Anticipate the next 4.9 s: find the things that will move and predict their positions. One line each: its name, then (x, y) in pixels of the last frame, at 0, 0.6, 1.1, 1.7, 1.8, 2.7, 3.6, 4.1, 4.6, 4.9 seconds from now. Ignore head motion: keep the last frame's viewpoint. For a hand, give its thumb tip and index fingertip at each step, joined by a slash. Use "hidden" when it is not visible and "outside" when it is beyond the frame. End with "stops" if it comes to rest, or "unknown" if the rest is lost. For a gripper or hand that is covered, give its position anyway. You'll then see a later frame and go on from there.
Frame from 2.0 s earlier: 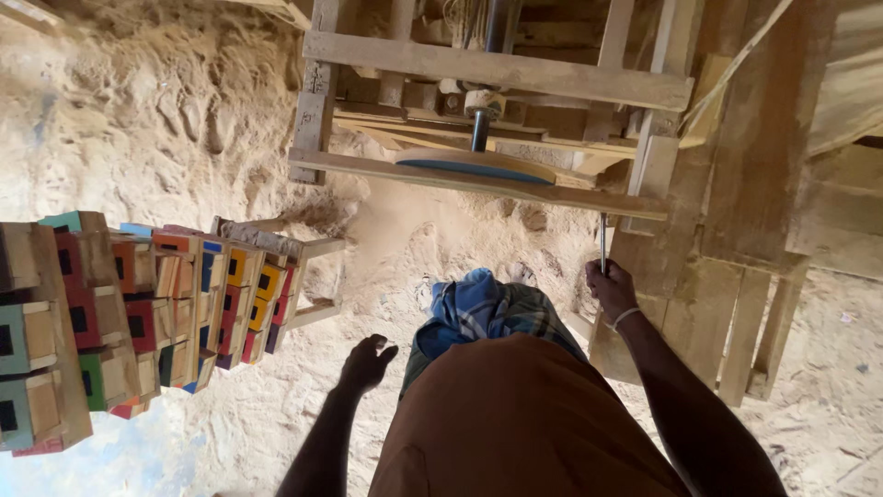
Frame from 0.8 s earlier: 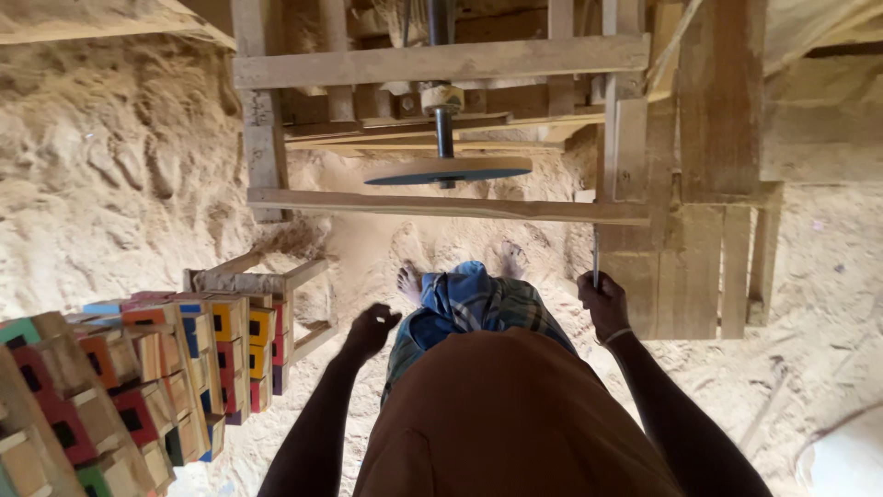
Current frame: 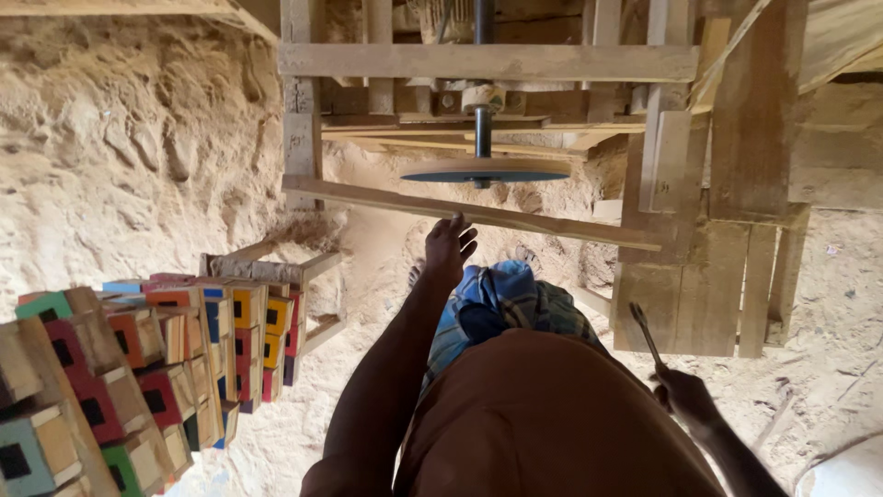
metal open-ended wrench: (654, 352) (629, 282) (573, 263) (565, 258) (562, 256) (496, 208) (543, 221) (673, 195) stops
long narrow wooden bar: (469, 213) (453, 232) (448, 254) stops
blue-faced wooden sanding disc: (484, 171) (484, 171) (484, 171) (484, 171) (484, 171) (484, 171) (488, 183) (491, 180) (487, 213) (487, 217)
left hand: (457, 212)/(462, 215) (449, 223)/(455, 229) (443, 275)/(444, 275) (407, 350)/(396, 342) (413, 340)/(405, 334) (388, 295)/(379, 292) (468, 205)/(465, 180) (462, 206)/(461, 171) (489, 164)/(480, 169) (490, 169)/(480, 172)
right hand: (655, 365)/(645, 385) (662, 322)/(657, 296) (595, 284)/(589, 267) (587, 274)/(579, 259) (586, 273)/(578, 258) (503, 221)/(508, 221) (546, 237)/(548, 228) (665, 233)/(675, 218) (609, 212)/(604, 213) (551, 216)/(567, 201)

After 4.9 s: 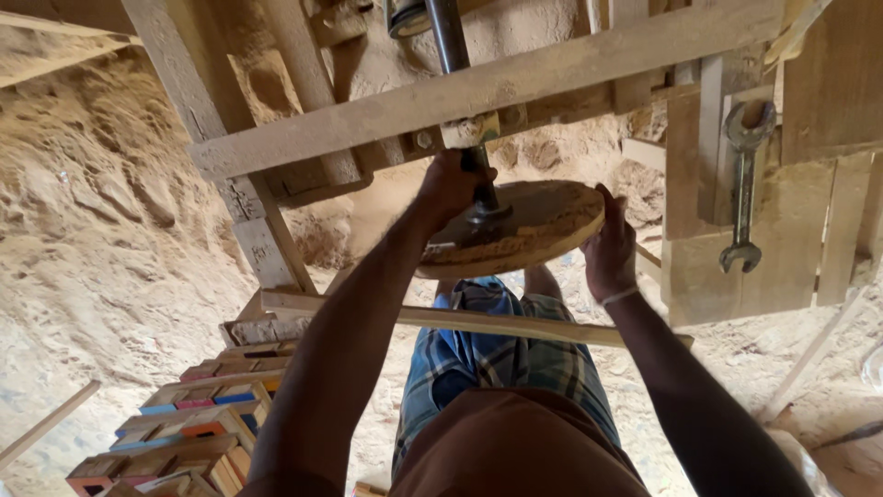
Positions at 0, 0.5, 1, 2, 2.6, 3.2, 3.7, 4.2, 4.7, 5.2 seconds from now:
metal open-ended wrench: (744, 188) (744, 188) (744, 188) (724, 198) (580, 233) (527, 259) (736, 346) (872, 175) outside (849, 26)
long narrow wooden bar: (476, 320) (476, 320) (476, 320) (476, 320) (476, 320) (476, 320) (467, 311) (474, 243) (489, 247) (506, 235)
left hand: (495, 175)/(483, 177) (495, 172)/(481, 171) (478, 165)/(475, 166) (463, 274)/(446, 211) (474, 253)/(467, 226) (466, 241)/(481, 224) (587, 324)/(591, 305) (603, 232)/(614, 202) (634, 267)/(650, 223) (662, 256)/(669, 217)
right hand: (580, 217)/(596, 187) (576, 238)/(604, 206) (508, 226)/(490, 225) (700, 241)/(705, 240) (584, 243)/(582, 229) (528, 261)/(530, 263) (708, 376)/(708, 348) (815, 170)/(799, 183) outside outside

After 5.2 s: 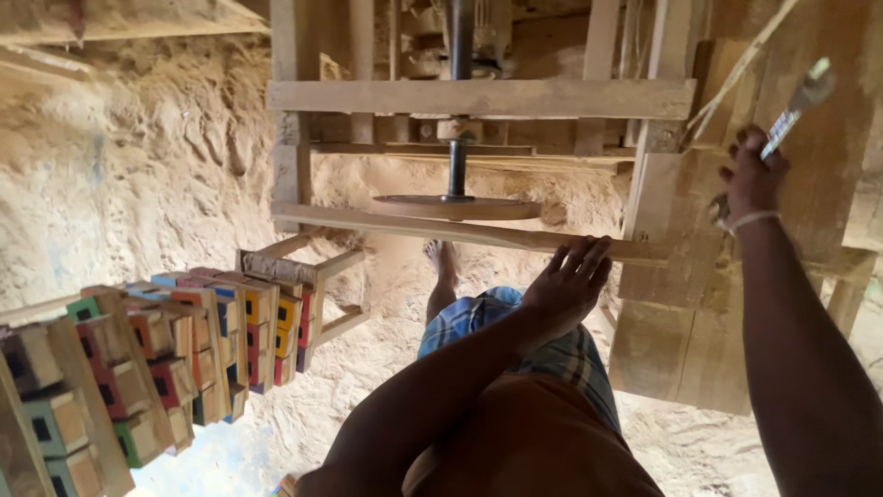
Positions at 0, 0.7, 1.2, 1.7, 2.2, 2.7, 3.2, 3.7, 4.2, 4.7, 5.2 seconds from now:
metal open-ended wrench: (773, 141) (773, 100) (772, 102) (772, 103) (773, 104) (774, 103) (768, 303) (659, 388) (603, 288) (602, 281) (606, 270)
long narrow wooden bar: (472, 232) (471, 231) (470, 232) (469, 232) (469, 233) (467, 233) (460, 229) (455, 223) stops
left hand: (594, 290)/(605, 256) (598, 290)/(609, 254) (595, 291)/(610, 253) (595, 292)/(608, 255) (595, 293)/(610, 255) (594, 292)/(610, 255) (596, 273)/(607, 243) (579, 342)/(602, 323) (435, 324)/(429, 302) (380, 389)/(370, 373) (394, 349)/(388, 329)
right hand: (749, 112)/(740, 110) (744, 71)/(730, 74) (744, 75)/(730, 77) (745, 77)/(728, 79) (745, 79)/(730, 79) (743, 81)/(735, 79) (726, 293)/(725, 315) (647, 391)/(645, 411) (589, 290)/(594, 310) (585, 275)/(587, 289) (586, 267)/(587, 274)

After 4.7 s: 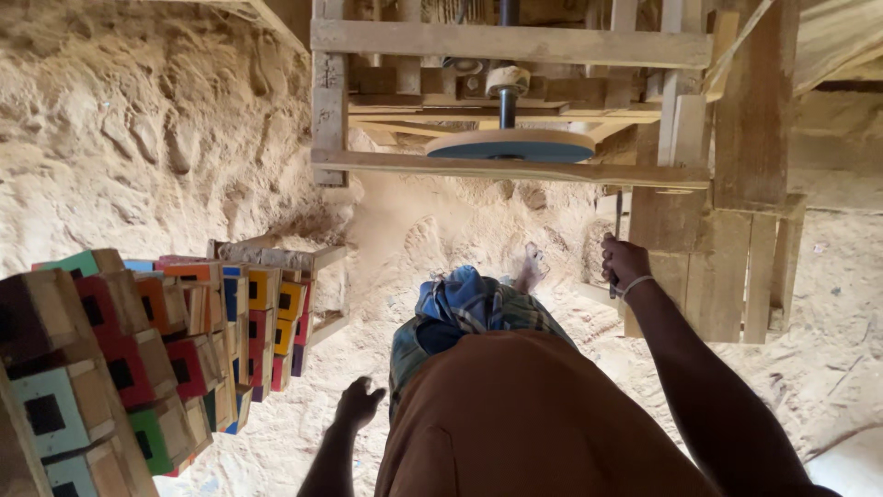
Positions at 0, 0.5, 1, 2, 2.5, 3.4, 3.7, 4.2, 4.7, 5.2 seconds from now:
metal open-ended wrench: (617, 235) (622, 222) (627, 217) (604, 319) (751, 327) (548, 217) (555, 226) (551, 220) stops
long narrow wooden bar: (510, 168) (510, 168) (510, 168) (472, 228) (463, 241) (461, 250) stops
left hand: (390, 383)/(372, 370) (405, 335)/(394, 317) (403, 372)/(390, 356) (478, 211)/(475, 222) (473, 240)/(463, 244) (391, 315)/(378, 302) (374, 299)/(361, 284) (378, 300)/(365, 286) (385, 293)/(370, 280) (385, 289)/(373, 276)
right hand: (599, 232)/(603, 244) (603, 223)/(605, 228) (613, 203)/(609, 210) (590, 325)/(596, 331) (737, 346)/(730, 337) (563, 237)/(558, 221) (564, 244)/(561, 225) (563, 240)/(562, 223) stops

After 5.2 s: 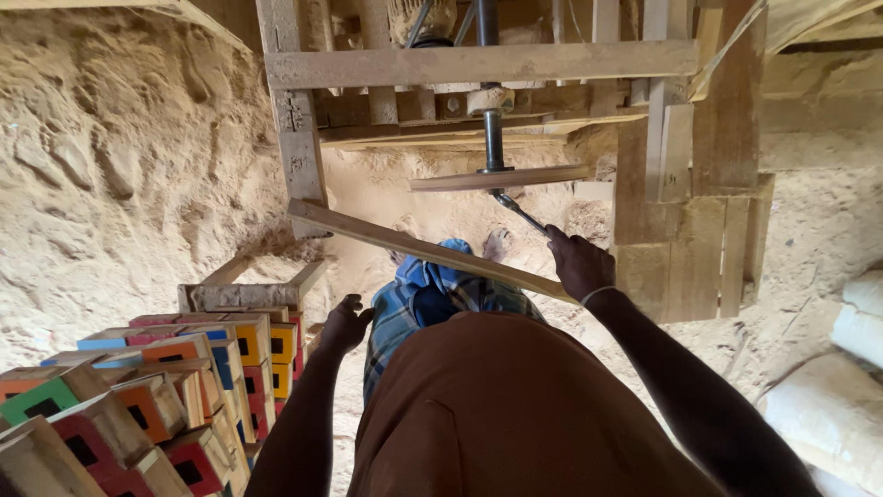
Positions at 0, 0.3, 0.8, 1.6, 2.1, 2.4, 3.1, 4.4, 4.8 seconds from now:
metal open-ended wrench: (538, 228) (531, 227) (516, 224) (511, 229) (518, 203) (503, 192) (510, 190) (488, 206) (489, 200)
blue-faced wooden sanding disc: (497, 178) (497, 178) (502, 177) (506, 178) (514, 177) (517, 174) (511, 170) (521, 175) (522, 173)
left hand: (376, 309)/(361, 294) (374, 307)/(373, 291) (434, 187)/(429, 139) (453, 176)/(442, 143) (493, 181)/(485, 162) (491, 183)/(505, 158) (492, 182)/(497, 169) (472, 181)/(475, 160) (471, 179)/(473, 155)
right hand: (551, 246)/(549, 230) (541, 245)/(538, 228) (516, 238)/(518, 228) (509, 243)/(511, 232) (517, 217)/(519, 224) (503, 213)/(510, 214) (522, 208)/(527, 213) (482, 183)/(482, 170) (487, 175)/(486, 167)

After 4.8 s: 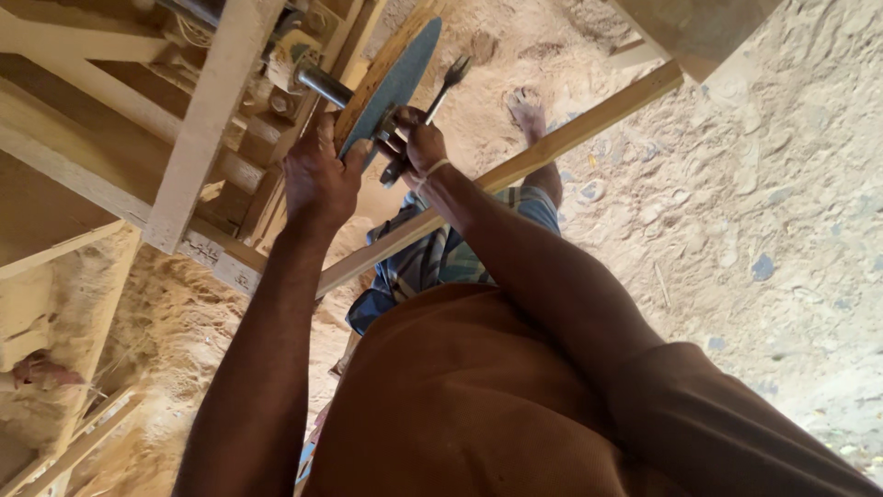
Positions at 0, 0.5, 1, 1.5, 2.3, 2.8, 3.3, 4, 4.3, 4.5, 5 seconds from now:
metal open-ended wrench: (426, 119) (425, 119) (449, 169) (441, 201) (415, 175) (379, 144) (401, 141) (416, 140) (514, 153) (518, 129) (459, 70)
blue-faced wooden sanding disc: (384, 91) (385, 96) (367, 104) (333, 97) (338, 94) (340, 102) (371, 105) (381, 104) (386, 95) (390, 96) (387, 103)
left hand: (363, 143)/(340, 123) (362, 150)/(340, 124) (343, 146)/(311, 120) (297, 143)/(251, 106) (301, 133)/(251, 94) (308, 146)/(266, 121) (344, 154)/(322, 133) (354, 161)/(332, 139) (371, 152)/(350, 122) (381, 145)/(353, 117) (390, 132)/(361, 104)
right hand: (397, 103)/(391, 95) (404, 104)/(393, 97) (424, 159)/(423, 151) (419, 189)/(418, 178) (395, 164)/(389, 155) (357, 130)/(351, 128) (374, 136)/(366, 133) (397, 133)/(391, 135) (507, 153)/(506, 166) (539, 148)/(520, 129) (466, 84)/(457, 75)

